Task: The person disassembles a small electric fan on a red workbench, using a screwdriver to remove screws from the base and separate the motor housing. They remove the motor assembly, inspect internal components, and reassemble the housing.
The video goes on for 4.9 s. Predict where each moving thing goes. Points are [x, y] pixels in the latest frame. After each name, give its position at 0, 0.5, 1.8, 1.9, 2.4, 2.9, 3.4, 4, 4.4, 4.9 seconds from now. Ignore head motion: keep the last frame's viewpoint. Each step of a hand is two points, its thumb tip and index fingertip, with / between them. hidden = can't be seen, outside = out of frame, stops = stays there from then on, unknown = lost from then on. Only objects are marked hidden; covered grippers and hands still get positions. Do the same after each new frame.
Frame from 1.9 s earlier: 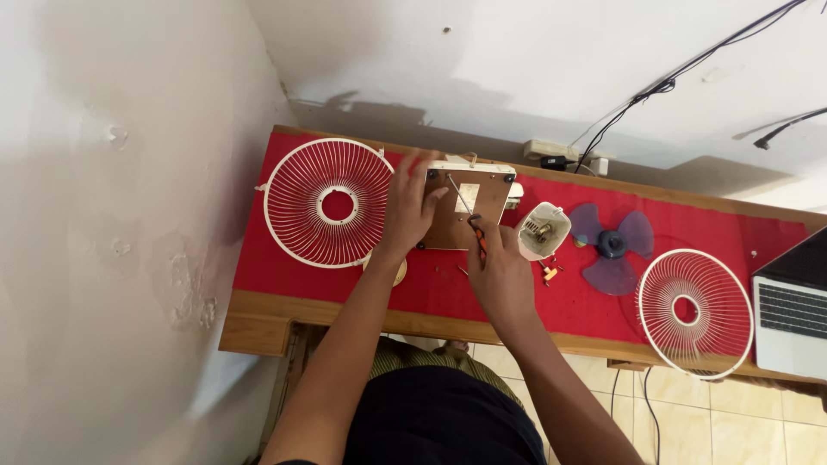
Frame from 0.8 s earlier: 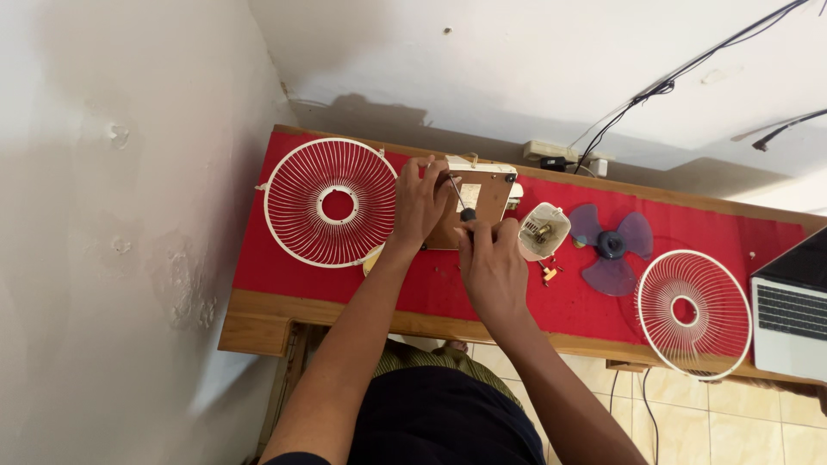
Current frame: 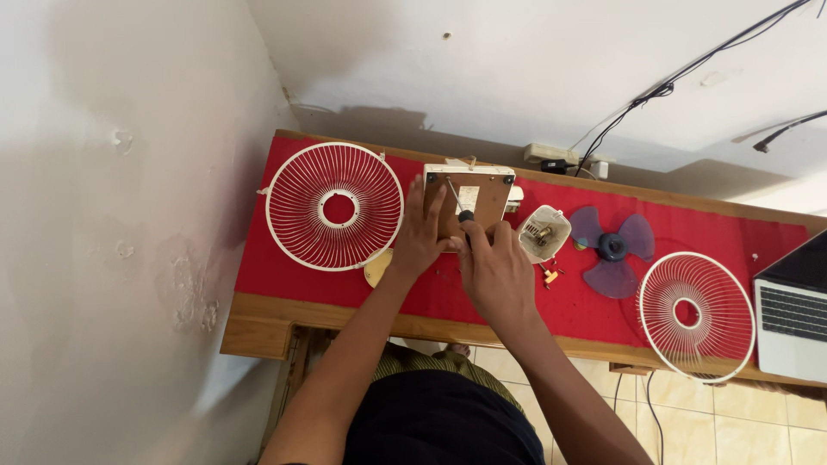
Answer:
right hand: [456, 240]/[466, 223] [450, 244]/[474, 225] [445, 247]/[462, 229] [449, 249]/[461, 225] [451, 250]/[461, 227] [466, 225]/[472, 216] [453, 236]/[485, 235] [461, 232]/[471, 223] [469, 232]/[489, 211] [449, 251]/[464, 227]

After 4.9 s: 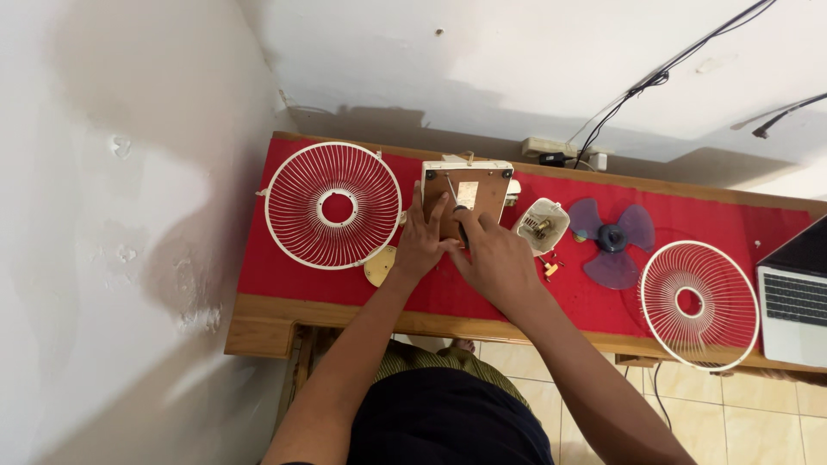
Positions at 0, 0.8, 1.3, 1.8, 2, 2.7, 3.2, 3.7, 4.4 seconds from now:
right hand: [448, 246]/[462, 222] [458, 231]/[467, 220] [453, 225]/[473, 219] [456, 229]/[470, 215] [447, 224]/[475, 231] [461, 229]/[462, 218] [460, 236]/[468, 216] [449, 224]/[475, 232] [475, 215]/[483, 220]

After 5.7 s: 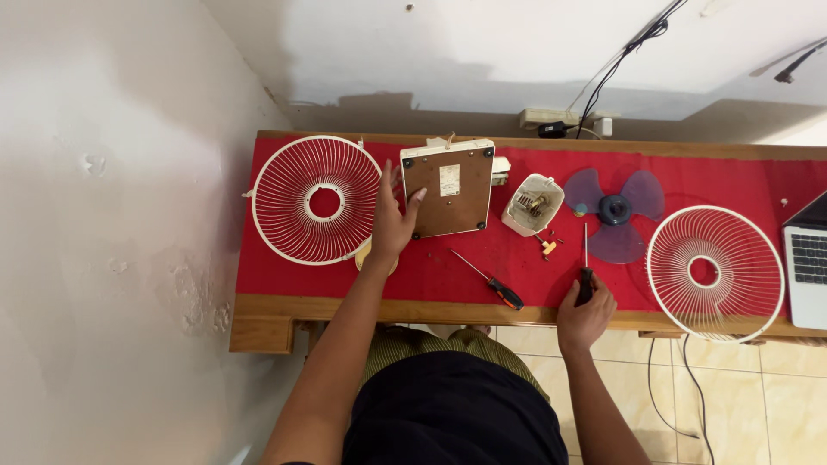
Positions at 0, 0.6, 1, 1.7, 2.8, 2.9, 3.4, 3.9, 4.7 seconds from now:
white fan base with brown bottom plate: [448, 189] [446, 190] [451, 187] [441, 233] [445, 242] [441, 243] [429, 213] [440, 208] [422, 200]
white fan motor assembly: [499, 171] [499, 171] [499, 171] [499, 171] [479, 177] [478, 178] [470, 181] [470, 172] [490, 181]
left hand: [424, 191]/[387, 162] [423, 184]/[399, 153] [424, 192]/[401, 161] [417, 239]/[411, 206] [464, 219]/[424, 185] [458, 220]/[420, 190] [441, 177]/[408, 180] [455, 145]/[424, 152] [415, 198]/[378, 151]
right hand: [574, 283]/[593, 278] [501, 179]/[522, 157] [468, 191]/[486, 163] [469, 262]/[479, 236] [489, 193]/[480, 156] [489, 194]/[481, 154] [483, 202]/[475, 160] [486, 190]/[473, 149] [475, 209]/[483, 184]

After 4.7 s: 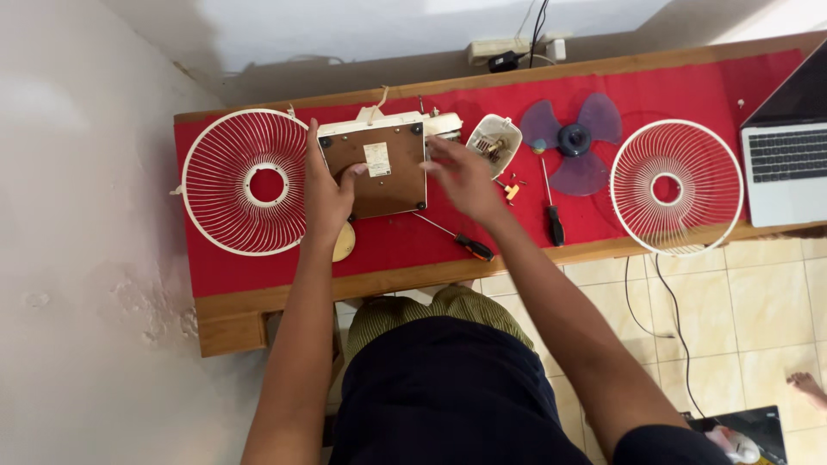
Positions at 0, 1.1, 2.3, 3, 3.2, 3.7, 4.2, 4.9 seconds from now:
black and orange screwdriver: [550, 205] [550, 205] [550, 205] [550, 205] [550, 205] [550, 205] [550, 205] [463, 251]
left hand: [365, 165]/[312, 119] [392, 223]/[392, 220] [382, 197]/[336, 175] [395, 227]/[382, 216] [396, 224]/[405, 224] [395, 211]/[405, 213] stops
right hand: [432, 165]/[436, 137] [449, 228]/[453, 220] [412, 210]/[416, 210] [408, 206]/[420, 205] [409, 209]/[421, 207] [408, 207]/[420, 204] [497, 208]/[507, 204] [485, 271]/[489, 257]

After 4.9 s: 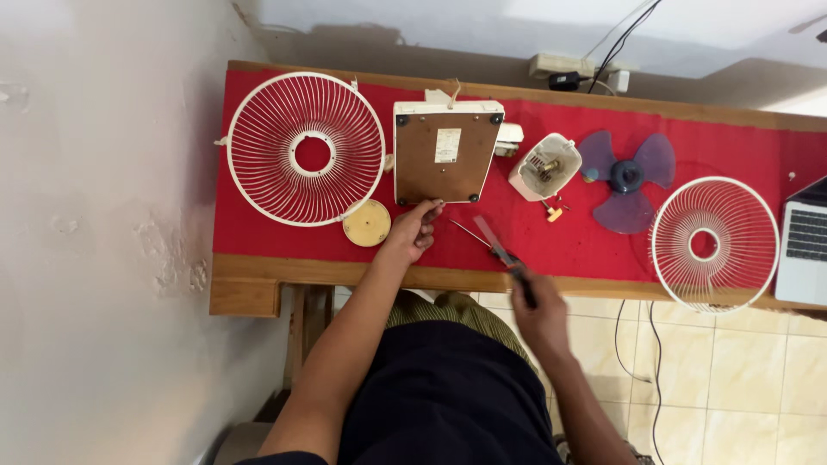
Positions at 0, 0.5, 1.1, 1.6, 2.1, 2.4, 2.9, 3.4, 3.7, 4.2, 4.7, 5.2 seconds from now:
black and orange screwdriver: [507, 260] [474, 250] [472, 250] [473, 250] [470, 250] [465, 252] [460, 255] [460, 253] [460, 255] [463, 252] [460, 253] [456, 255]
left hand: [435, 202]/[439, 205] [435, 204]/[439, 209] [437, 204]/[439, 209] [437, 205]/[438, 210] [438, 203]/[439, 209] [439, 204]/[440, 209] [443, 211]/[446, 220] [424, 195]/[414, 206] [427, 175]/[396, 133] stops
right hand: [515, 283]/[522, 270] [476, 264]/[481, 245] [475, 264]/[481, 246] [475, 263]/[481, 245] [471, 262]/[478, 248] [464, 264]/[471, 247] [464, 260]/[458, 264] [468, 258]/[451, 264] [459, 262]/[465, 258] [476, 247]/[463, 269] [479, 252]/[450, 257] [472, 256]/[454, 261]

